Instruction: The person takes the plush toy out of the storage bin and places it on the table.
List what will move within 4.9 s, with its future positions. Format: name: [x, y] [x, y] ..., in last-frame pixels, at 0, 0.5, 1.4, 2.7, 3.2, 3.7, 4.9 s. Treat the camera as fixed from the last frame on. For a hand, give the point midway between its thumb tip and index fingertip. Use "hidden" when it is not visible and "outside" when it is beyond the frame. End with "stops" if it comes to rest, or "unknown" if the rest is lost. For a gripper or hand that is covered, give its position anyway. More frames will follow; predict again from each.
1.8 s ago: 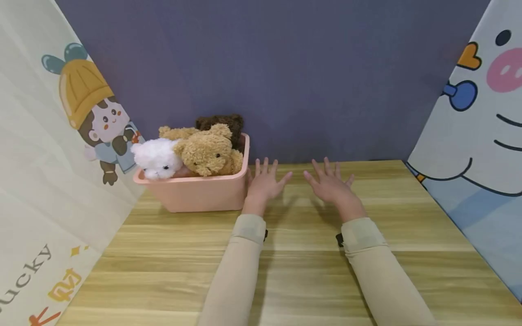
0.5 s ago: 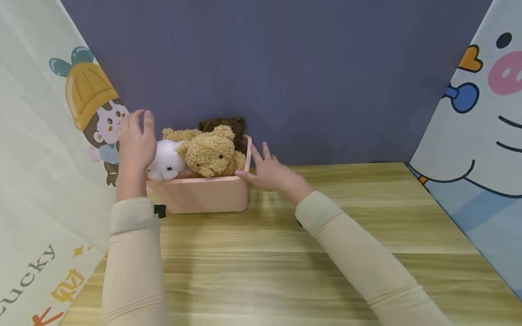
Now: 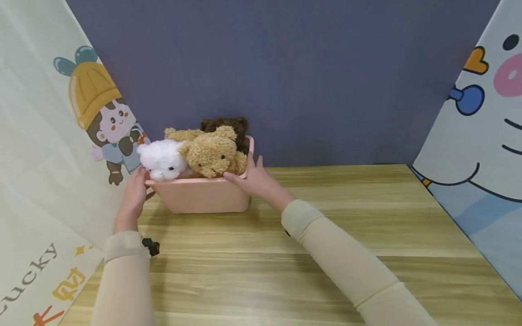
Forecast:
pink plastic storage bin: [203, 187] [202, 187] [212, 192] stops
tan teddy bear: [215, 156] [215, 156] [215, 156] [215, 156] [219, 162] [219, 163] [267, 111]
left hand: [141, 164] [145, 168] [151, 174] [169, 175] stops
right hand: [239, 160] [240, 162] [251, 167] [242, 156] [204, 157] [212, 160] [288, 75]

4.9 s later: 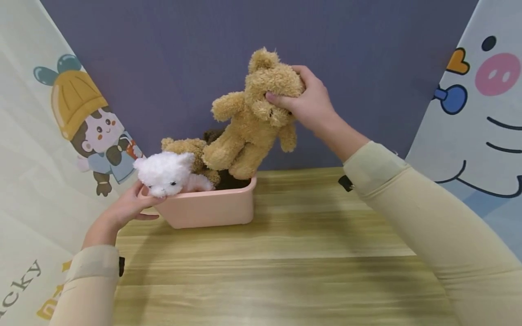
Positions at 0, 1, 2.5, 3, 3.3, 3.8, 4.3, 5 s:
tan teddy bear: [257, 116] [291, 154] [280, 163] [281, 164] [284, 158] stops
right hand: [277, 78] [294, 126] [287, 139] [285, 129] [264, 109] [196, 129] [156, 163] [152, 170]

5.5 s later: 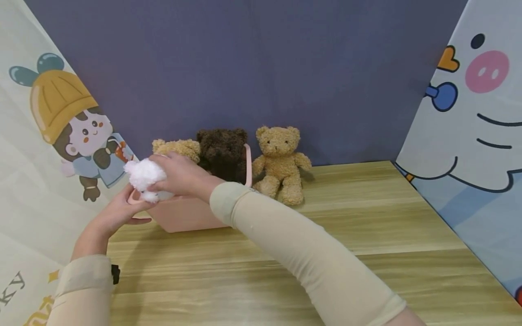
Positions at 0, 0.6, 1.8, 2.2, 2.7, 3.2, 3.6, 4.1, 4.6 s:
white teddy bear: [151, 181] [151, 181] [159, 178] [169, 172] [183, 166] [203, 162] [220, 154] [257, 143] [288, 136]
right hand: [145, 174] [145, 174] [153, 162] [166, 153] [191, 141] [219, 140] [246, 135] [293, 123] [340, 117]

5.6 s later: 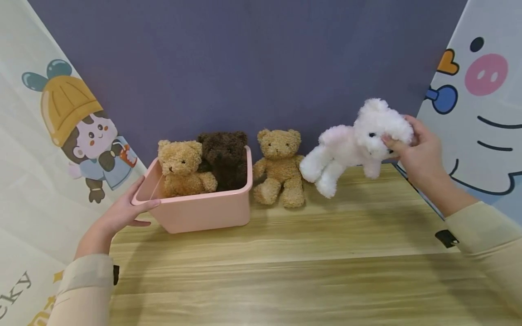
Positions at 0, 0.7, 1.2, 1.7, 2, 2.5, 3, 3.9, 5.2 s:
white teddy bear: [353, 148] [357, 168] [356, 171] [344, 177] [340, 168] [336, 165] [335, 163] [337, 157] [337, 157]
right hand: [392, 125] [381, 151] [380, 147] [353, 157] [344, 147] [340, 137] [340, 136] [308, 101] [205, 146]

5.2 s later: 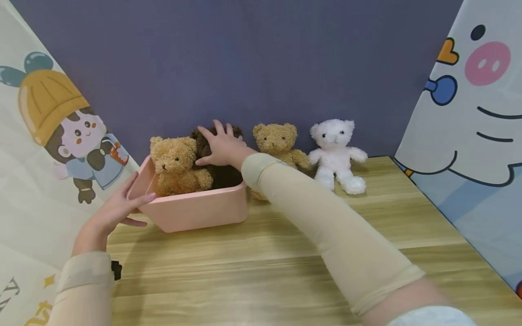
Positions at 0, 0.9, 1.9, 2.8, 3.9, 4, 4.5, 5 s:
dark brown teddy bear: [222, 165] [221, 166] [218, 159] [230, 142] [275, 121] [279, 120] [296, 158] [294, 200]
right hand: [197, 143] [210, 146] [217, 135] [240, 109] unknown

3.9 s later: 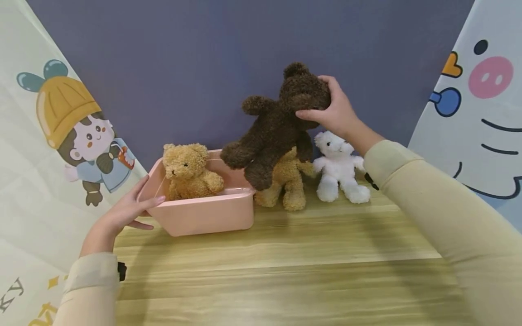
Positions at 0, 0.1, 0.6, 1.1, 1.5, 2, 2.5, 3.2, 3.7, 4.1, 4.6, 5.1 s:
dark brown teddy bear: [285, 129] [289, 127] [306, 164] [303, 205] [296, 220] [288, 206] [288, 207] [286, 203] stops

